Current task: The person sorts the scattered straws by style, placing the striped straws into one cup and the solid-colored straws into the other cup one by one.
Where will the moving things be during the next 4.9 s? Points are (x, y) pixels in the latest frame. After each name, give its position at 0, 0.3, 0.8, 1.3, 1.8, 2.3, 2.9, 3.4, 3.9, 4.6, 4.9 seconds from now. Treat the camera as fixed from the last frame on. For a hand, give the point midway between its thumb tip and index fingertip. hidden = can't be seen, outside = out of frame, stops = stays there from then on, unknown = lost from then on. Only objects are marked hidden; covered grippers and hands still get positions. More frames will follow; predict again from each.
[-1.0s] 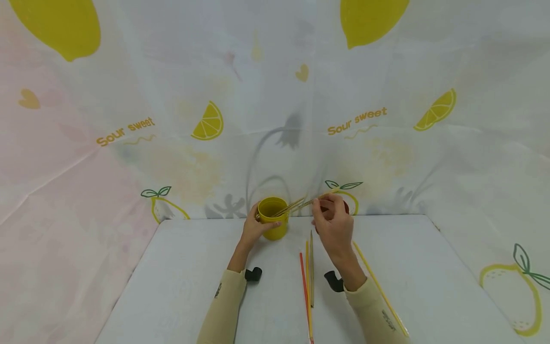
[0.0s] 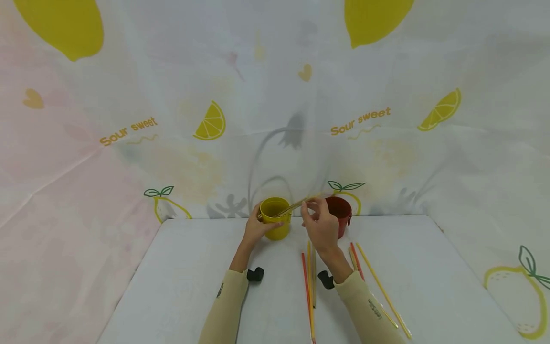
right hand: (301, 205) (295, 207) (289, 212) (285, 213) (285, 214) (292, 219) (300, 232) (307, 244) (310, 252) (312, 257) (312, 258)

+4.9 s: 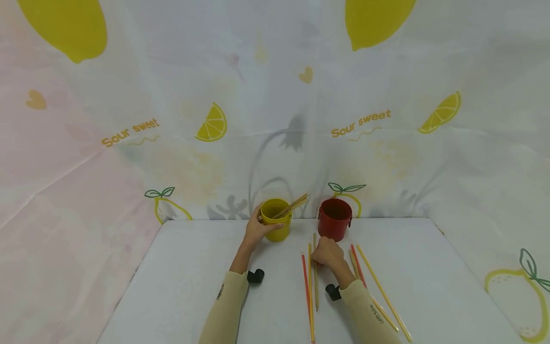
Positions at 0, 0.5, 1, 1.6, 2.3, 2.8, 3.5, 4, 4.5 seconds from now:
tan bamboo-style straw: (315, 271) (316, 271) (314, 255) (310, 230) (312, 209) (313, 200) (305, 200) (300, 202) (295, 205)
right hand: (312, 259) (310, 259) (307, 238) (308, 218) (312, 202) (312, 196) (306, 197) (300, 202) (292, 207)

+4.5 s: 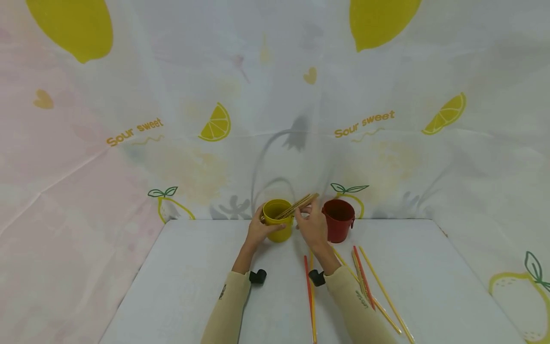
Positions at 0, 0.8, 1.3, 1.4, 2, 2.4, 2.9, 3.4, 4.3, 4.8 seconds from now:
right hand: (294, 207) (287, 215) (294, 217) (297, 217) (305, 233) (315, 244) (329, 255) (341, 264) (352, 268) (349, 268)

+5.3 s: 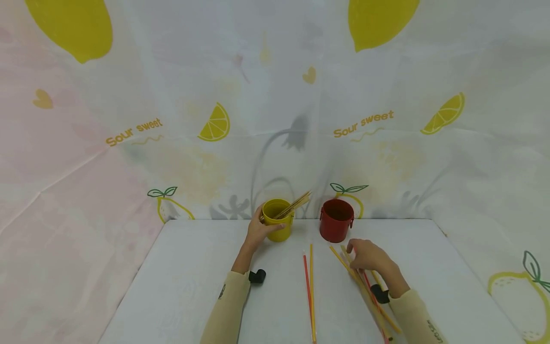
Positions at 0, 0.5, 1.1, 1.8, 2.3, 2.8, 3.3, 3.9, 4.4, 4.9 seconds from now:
tan bamboo-style straw: (364, 290) (360, 274) (345, 248) (329, 221) (326, 200) (315, 193) (303, 201) (295, 205) stops
right hand: (346, 262) (342, 247) (333, 227) (329, 204) (327, 195) (321, 190) (309, 196) (296, 204) (289, 210) (285, 214)

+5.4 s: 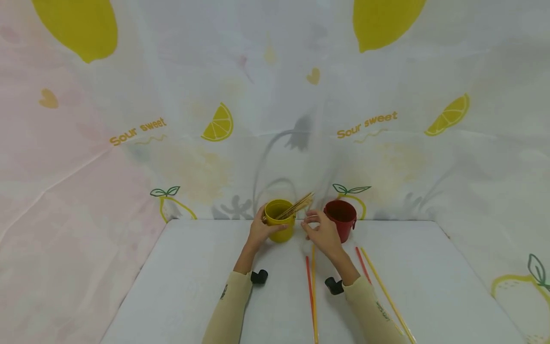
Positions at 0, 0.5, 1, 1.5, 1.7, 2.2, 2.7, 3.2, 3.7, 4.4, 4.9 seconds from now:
left hand: (274, 215) (274, 214) (274, 214) (273, 215) (274, 214) (273, 215) (259, 221) (279, 242) (315, 230) (328, 215) (330, 215)
right hand: (298, 221) (308, 230) (322, 248) (341, 264) (348, 272) (352, 276) stops

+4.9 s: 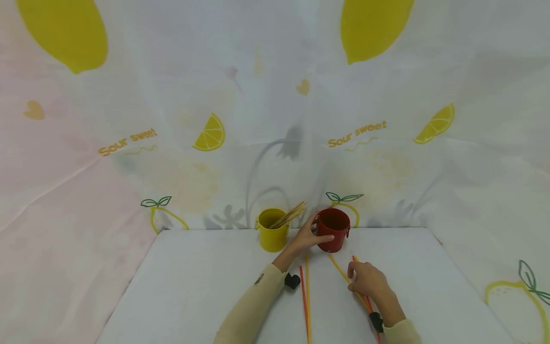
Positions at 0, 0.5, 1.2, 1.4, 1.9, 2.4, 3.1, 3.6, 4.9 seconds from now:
yellow plastic straw: (361, 298) (361, 298) (361, 298) (363, 298) (368, 286) (363, 250) (363, 210) (368, 198) (359, 213)
red plastic straw: (369, 303) (369, 303) (369, 303) (372, 304) (379, 300) stops
right hand: (345, 286) (346, 286) (349, 286) (352, 286) (353, 272) (356, 239) (362, 208) (367, 198) (355, 216)

